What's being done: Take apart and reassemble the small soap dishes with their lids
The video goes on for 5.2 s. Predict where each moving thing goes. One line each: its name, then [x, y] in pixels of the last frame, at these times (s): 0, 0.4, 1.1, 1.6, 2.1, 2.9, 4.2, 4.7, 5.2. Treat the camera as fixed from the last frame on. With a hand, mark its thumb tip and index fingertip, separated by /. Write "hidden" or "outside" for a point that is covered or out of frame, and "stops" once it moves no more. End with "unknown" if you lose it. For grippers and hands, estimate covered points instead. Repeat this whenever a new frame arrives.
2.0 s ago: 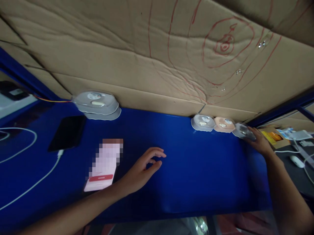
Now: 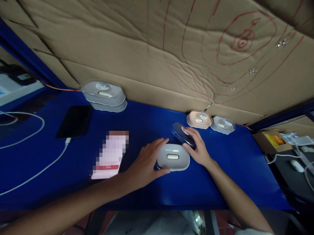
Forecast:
gray soap dish tray: [173, 158] [170, 153] [191, 132] [163, 149] [167, 149] [162, 156] [240, 144] [231, 127] [234, 128]
clear soap dish lid: [183, 134] [184, 131] [184, 131] [184, 131] [182, 128] [165, 151] [241, 141] [232, 123] [235, 124]
cream soap dish base: hidden hidden [167, 161] [150, 153] hidden hidden hidden hidden hidden
pink soap dish: [199, 121] [199, 121] [199, 121] [199, 121] [199, 121] [199, 121] [199, 121] [199, 121] [169, 149]
clear soap dish lid: [200, 117] [200, 117] [200, 117] [200, 117] [200, 117] [200, 117] [200, 117] [200, 117] [171, 145]
left hand: [167, 169]/[168, 141] [169, 167]/[168, 140] [164, 153]/[162, 135] [155, 133]/[162, 137] [161, 142]/[160, 133] [158, 137]/[165, 140] [169, 153]/[171, 153] [167, 153]/[171, 154] [167, 161]/[166, 139]
right hand: [183, 145]/[183, 131] [177, 161]/[172, 148] [194, 146]/[184, 141] [169, 164]/[164, 150] [180, 148]/[179, 132] [176, 169]/[171, 150] [241, 151]/[244, 141] [228, 129]/[227, 117] [174, 161]/[173, 142]

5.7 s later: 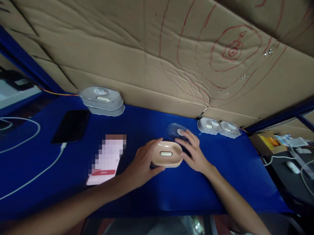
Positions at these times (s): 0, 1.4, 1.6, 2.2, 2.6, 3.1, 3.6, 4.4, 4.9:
pink soap dish: [167, 155] [161, 150] [160, 150] [157, 149] [164, 155] [194, 158] [202, 154] [229, 152] [229, 142]
clear soap dish lid: [177, 131] [177, 129] [177, 130] [161, 146] [166, 152] [196, 155] [204, 151] [231, 150] [230, 139]
left hand: [163, 166]/[163, 139] [156, 141]/[158, 141] [154, 140]/[158, 140] [152, 136]/[162, 138] [157, 141]/[163, 142] [165, 156]/[168, 152] [166, 158]/[169, 159] stops
right hand: [178, 154]/[175, 141] [182, 146]/[180, 131] [182, 140]/[182, 127] [171, 163]/[168, 147] [171, 170]/[171, 151] [201, 171]/[200, 153] [206, 166]/[207, 149] [231, 161]/[237, 148] unknown

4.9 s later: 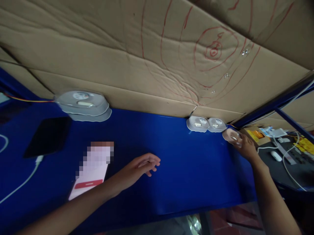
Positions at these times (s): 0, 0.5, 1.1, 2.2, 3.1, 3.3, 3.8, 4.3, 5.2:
pink soap dish: [218, 139] [217, 129] [221, 131] stops
clear soap dish lid: [219, 136] [217, 126] [221, 127] stops
gray soap dish tray: [198, 125] [198, 125] [161, 155] [169, 144] [157, 155] [156, 156] stops
clear soap dish lid: [198, 121] [198, 121] [161, 151] [175, 125] [175, 125] [175, 125] [174, 135] [157, 151] [158, 153]
cream soap dish base: hidden hidden hidden [161, 162] [148, 165] hidden hidden hidden hidden
left hand: [157, 161]/[161, 164] [158, 161]/[160, 163] [157, 172]/[154, 146] [157, 173]/[155, 144] [155, 170]/[147, 141] [153, 161]/[148, 140] [150, 154]/[150, 142] [148, 149]/[152, 142] [147, 148]/[151, 143]

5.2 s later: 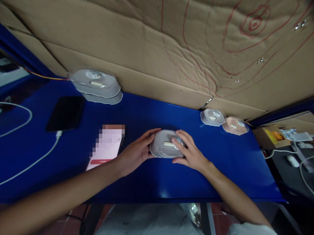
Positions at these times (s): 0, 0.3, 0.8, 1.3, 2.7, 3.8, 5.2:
gray soap dish tray: [212, 119] [212, 119] [212, 119] [210, 121] [194, 116] [229, 122] [223, 122]
clear soap dish lid: [213, 116] [213, 116] [213, 116] [211, 118] [196, 112] [231, 119] [223, 119]
pink soap dish: [235, 127] [235, 127] [235, 127] [235, 127] [225, 122] [195, 114] [195, 114]
clear soap dish lid: [236, 123] [236, 123] [236, 123] [236, 123] [226, 119] [196, 110] [196, 110]
gray soap dish tray: [166, 146] [167, 146] [177, 118] [181, 112] [165, 108] [172, 141] [183, 139]
clear soap dish lid: [168, 142] [168, 143] [179, 114] [183, 108] [166, 103] [172, 135] [192, 129]
left hand: [158, 135]/[161, 130] [158, 134]/[163, 130] [163, 145]/[168, 140] [163, 148]/[167, 144] [161, 123]/[164, 106] [157, 144]/[169, 131] [166, 162]/[166, 129]
right hand: [172, 162]/[173, 139] [172, 161]/[173, 138] [182, 127]/[182, 113] [206, 130]/[209, 118] [223, 124]/[226, 117] [221, 125]/[218, 115] [186, 150]/[182, 141]

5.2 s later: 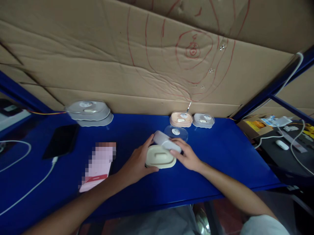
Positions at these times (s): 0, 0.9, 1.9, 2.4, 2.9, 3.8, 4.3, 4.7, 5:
pink soap dish: [181, 121] [181, 121] [181, 121] [181, 121] [181, 121] [156, 148] [164, 156] [165, 147] [160, 150]
clear soap dish lid: [182, 117] [182, 117] [182, 117] [182, 117] [182, 117] [157, 144] [167, 127] stops
gray soap dish tray: [167, 142] [158, 151] [158, 149] [167, 150] [187, 138] [211, 122] stops
clear soap dish lid: [176, 133] [176, 133] [159, 145] [168, 146] [188, 134] [212, 119] stops
cream soap dish base: [161, 157] [145, 155] hidden hidden hidden hidden hidden hidden hidden
left hand: [158, 168]/[153, 137] [155, 165]/[150, 134] [149, 143]/[152, 137] [153, 148]/[157, 142] [158, 159]/[162, 154] [154, 158]/[150, 135] [157, 167]/[157, 142] [157, 159]/[152, 136] [159, 158]/[153, 137]
right hand: [171, 151]/[168, 145] [166, 166]/[157, 152] [173, 150]/[167, 136] [175, 160]/[168, 147] unknown

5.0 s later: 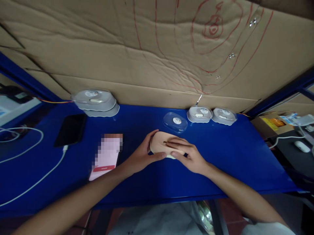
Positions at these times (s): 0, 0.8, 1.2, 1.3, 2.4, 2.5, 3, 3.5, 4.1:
pink soap dish: [166, 144] [166, 148] [167, 150] [167, 150] [165, 147] [164, 148] [165, 150] stops
clear soap dish lid: [175, 121] [175, 121] [175, 121] [175, 121] [181, 125] [167, 141] [167, 146] stops
left hand: [166, 154]/[160, 130] [160, 164]/[158, 138] [161, 165]/[160, 135] [161, 168]/[163, 137] [157, 160]/[159, 132] [157, 160]/[157, 131] [158, 161]/[160, 132] [160, 163]/[162, 134] [161, 162]/[162, 134]
right hand: [173, 152]/[168, 144] [171, 162]/[164, 149] [172, 165]/[163, 152] [172, 166]/[161, 154] [186, 134]/[182, 123] [179, 151]/[171, 137] [174, 161]/[165, 150] [172, 164]/[164, 153] [173, 164]/[166, 149]

